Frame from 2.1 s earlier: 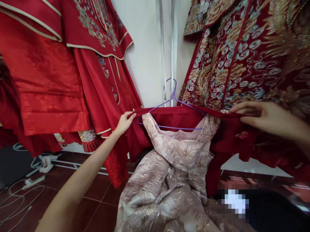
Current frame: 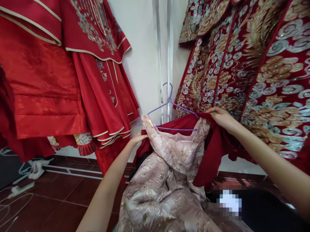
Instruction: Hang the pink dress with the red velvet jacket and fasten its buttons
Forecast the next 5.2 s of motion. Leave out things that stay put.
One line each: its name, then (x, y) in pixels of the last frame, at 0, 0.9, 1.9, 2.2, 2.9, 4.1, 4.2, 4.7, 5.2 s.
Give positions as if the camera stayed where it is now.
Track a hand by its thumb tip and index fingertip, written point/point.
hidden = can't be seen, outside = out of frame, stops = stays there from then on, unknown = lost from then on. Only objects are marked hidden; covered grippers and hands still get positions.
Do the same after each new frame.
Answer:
red velvet jacket: (180, 125) (175, 122) (176, 145) (177, 148) (178, 147) (177, 138) (176, 138) (174, 136) (174, 138)
left hand: (150, 136)/(148, 132) (140, 115)/(140, 115) (165, 133)/(161, 131) (165, 134)/(164, 131) (167, 133)/(166, 132) (167, 148)/(166, 140) (168, 148)/(169, 141) (163, 141)/(169, 139) (156, 138)/(167, 144)
right hand: (210, 115)/(206, 113) (209, 122)/(211, 118) (172, 134)/(174, 132) (171, 133)/(170, 130) (170, 132)/(168, 129) (166, 156)/(180, 142) (167, 155)/(180, 143) (189, 149)/(190, 144) (168, 158)/(169, 149)

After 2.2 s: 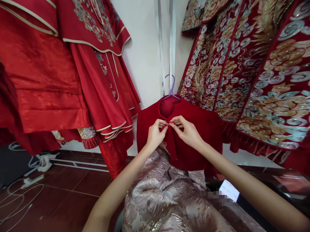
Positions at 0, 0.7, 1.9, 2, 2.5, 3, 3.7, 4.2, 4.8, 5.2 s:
red velvet jacket: (179, 140) (181, 140) (179, 131) (178, 131) (177, 129) (176, 132) stops
left hand: (167, 127)/(167, 125) (169, 126)/(168, 126) (169, 141)/(168, 133) (171, 141)/(171, 135) (165, 134)/(171, 132) (158, 131)/(169, 137) (157, 136)/(153, 134) (156, 137)/(154, 133) stops
right hand: (173, 126)/(172, 124) (172, 125)/(171, 123) (168, 149)/(182, 135) (169, 148)/(183, 136) (191, 142)/(192, 137) (170, 150)/(171, 142) (171, 146)/(174, 144) (160, 137)/(159, 134) (159, 135)/(157, 134) (159, 134)/(157, 132)

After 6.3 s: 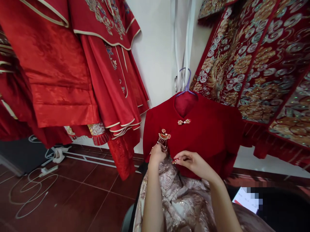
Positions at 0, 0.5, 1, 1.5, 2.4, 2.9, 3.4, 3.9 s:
left hand: (164, 154)/(165, 150) (166, 153)/(167, 150) (168, 152)/(168, 149) (168, 151)/(169, 149) (149, 139)/(147, 137) (168, 151)/(169, 149) (170, 151)/(168, 149) (172, 152)/(171, 152)
right hand: (177, 161)/(175, 159) (173, 151)/(169, 146) (174, 151)/(169, 146) (172, 149)/(169, 146) (193, 147)/(192, 145) (176, 154)/(175, 148) (175, 155)/(173, 148) (174, 156)/(174, 149)

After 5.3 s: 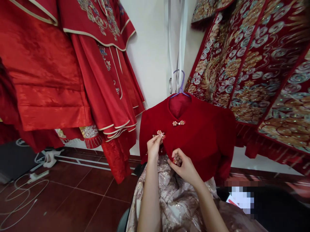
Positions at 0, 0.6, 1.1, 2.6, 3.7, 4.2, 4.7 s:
red velvet jacket: (186, 137) (185, 136) (186, 137) (189, 138) (188, 111) (188, 117) (225, 178)
pink brocade dress: (172, 192) (172, 192) (172, 192) (172, 192) (172, 192) (172, 192) (178, 179)
left hand: (163, 135)/(163, 133) (164, 134)/(164, 133) (164, 134)/(165, 134) (180, 122)/(180, 123) (160, 112)/(150, 108) (157, 106)/(153, 114) (155, 112)/(154, 114)
right hand: (170, 161)/(174, 159) (169, 160)/(173, 159) (170, 161)/(174, 159) (202, 144)/(203, 146) (249, 105)/(244, 97) (234, 113)/(234, 110) (234, 105)/(228, 101)

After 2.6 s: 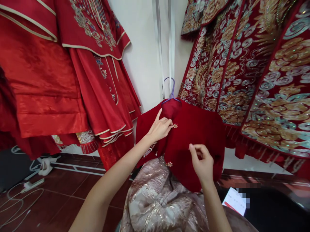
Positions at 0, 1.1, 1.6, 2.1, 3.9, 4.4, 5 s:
red velvet jacket: (181, 140) (180, 115) (181, 121) (216, 179) (216, 179) hidden hidden
pink brocade dress: (165, 195) (165, 195) (165, 195) (171, 182) (169, 185) stops
left hand: (172, 125)/(172, 126) (154, 116)/(145, 113) (151, 111)/(148, 118) (149, 117)/(148, 118) (158, 132)/(157, 133) (158, 133)/(157, 135) (158, 135)/(157, 136)
right hand: (193, 146)/(193, 148) (234, 109)/(230, 101) (223, 116)/(223, 113) (221, 108)/(216, 105) (212, 142)/(213, 141) (232, 127)/(233, 126) (227, 119)/(226, 119)

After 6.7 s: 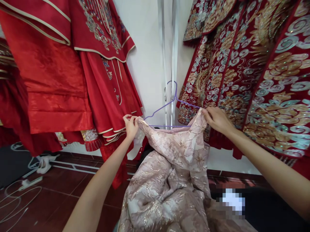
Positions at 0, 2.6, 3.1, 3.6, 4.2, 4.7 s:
red velvet jacket: hidden (170, 128) (178, 127) (175, 125) (178, 118) (178, 120)
left hand: (138, 118)/(138, 119) (159, 125)/(159, 126) unknown

